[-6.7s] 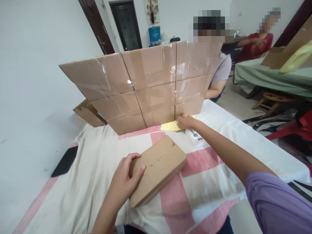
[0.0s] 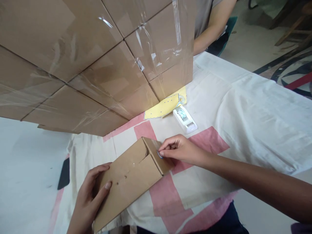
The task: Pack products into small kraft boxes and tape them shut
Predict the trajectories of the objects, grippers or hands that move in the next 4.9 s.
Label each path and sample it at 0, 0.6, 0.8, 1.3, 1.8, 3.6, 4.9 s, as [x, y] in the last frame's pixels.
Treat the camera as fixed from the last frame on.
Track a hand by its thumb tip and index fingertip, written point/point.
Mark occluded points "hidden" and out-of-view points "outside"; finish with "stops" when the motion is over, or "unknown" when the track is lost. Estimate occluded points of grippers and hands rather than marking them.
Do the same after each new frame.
small kraft box: [132, 181] [131, 180] [131, 180] [131, 180] [130, 179] [250, 81] [259, 87]
left hand: [108, 179]/[105, 169] [108, 179]/[105, 168] [108, 179]/[105, 169] [108, 179]/[105, 169] [108, 179]/[106, 169] [152, 151]/[155, 143] [236, 67]/[243, 56]
right hand: [158, 155]/[158, 154] [163, 158]/[153, 150] [164, 155]/[154, 149] [169, 160]/[161, 161] [168, 160]/[158, 160] [258, 95]/outside [260, 99]/outside

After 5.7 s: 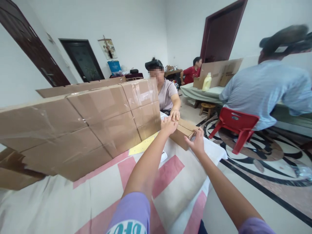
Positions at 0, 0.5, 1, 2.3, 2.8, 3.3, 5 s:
small kraft box: [183, 133] [172, 124] hidden hidden hidden hidden hidden
small kraft box: [14, 177] [14, 177] [14, 177] hidden [46, 217] [98, 203] hidden
yellow product carton: hidden hidden outside hidden hidden hidden [91, 202]
left hand: [177, 124]/[175, 122] [78, 190]/[79, 187] [1, 187]/outside unknown
right hand: [185, 137]/[193, 130] [172, 125]/[179, 120] [40, 200]/[32, 195] outside outside outside unknown

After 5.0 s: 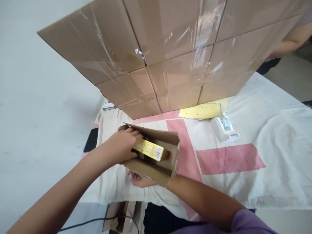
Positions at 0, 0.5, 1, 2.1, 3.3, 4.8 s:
small kraft box: hidden hidden [151, 154] [188, 179] stops
yellow product carton: [148, 150] [150, 147] [152, 147] [184, 177] hidden hidden
left hand: [135, 151]/[141, 141] [136, 148]/[141, 142] [138, 148]/[144, 141] [143, 187]/[156, 156] [152, 178]/[157, 163] [189, 192]/[186, 171]

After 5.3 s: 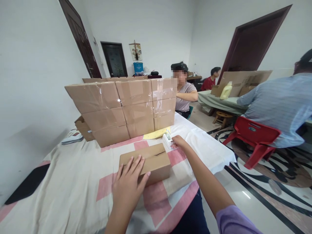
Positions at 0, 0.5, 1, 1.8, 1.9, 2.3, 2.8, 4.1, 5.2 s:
right hand: [169, 138]/[169, 139] [173, 140]/[173, 142] [172, 141]/[173, 143] [176, 142]/[177, 147] [178, 140]/[177, 144] [176, 142]/[172, 144] [171, 143]/[172, 148] [172, 145]/[170, 150] [174, 145]/[172, 151]

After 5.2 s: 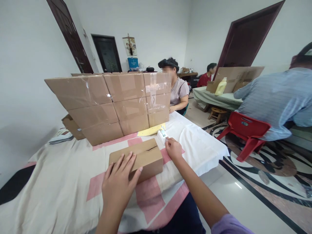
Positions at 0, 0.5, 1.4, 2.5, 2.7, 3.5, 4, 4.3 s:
right hand: [168, 141]/[166, 146] [167, 142]/[166, 148] [171, 139]/[172, 138] stops

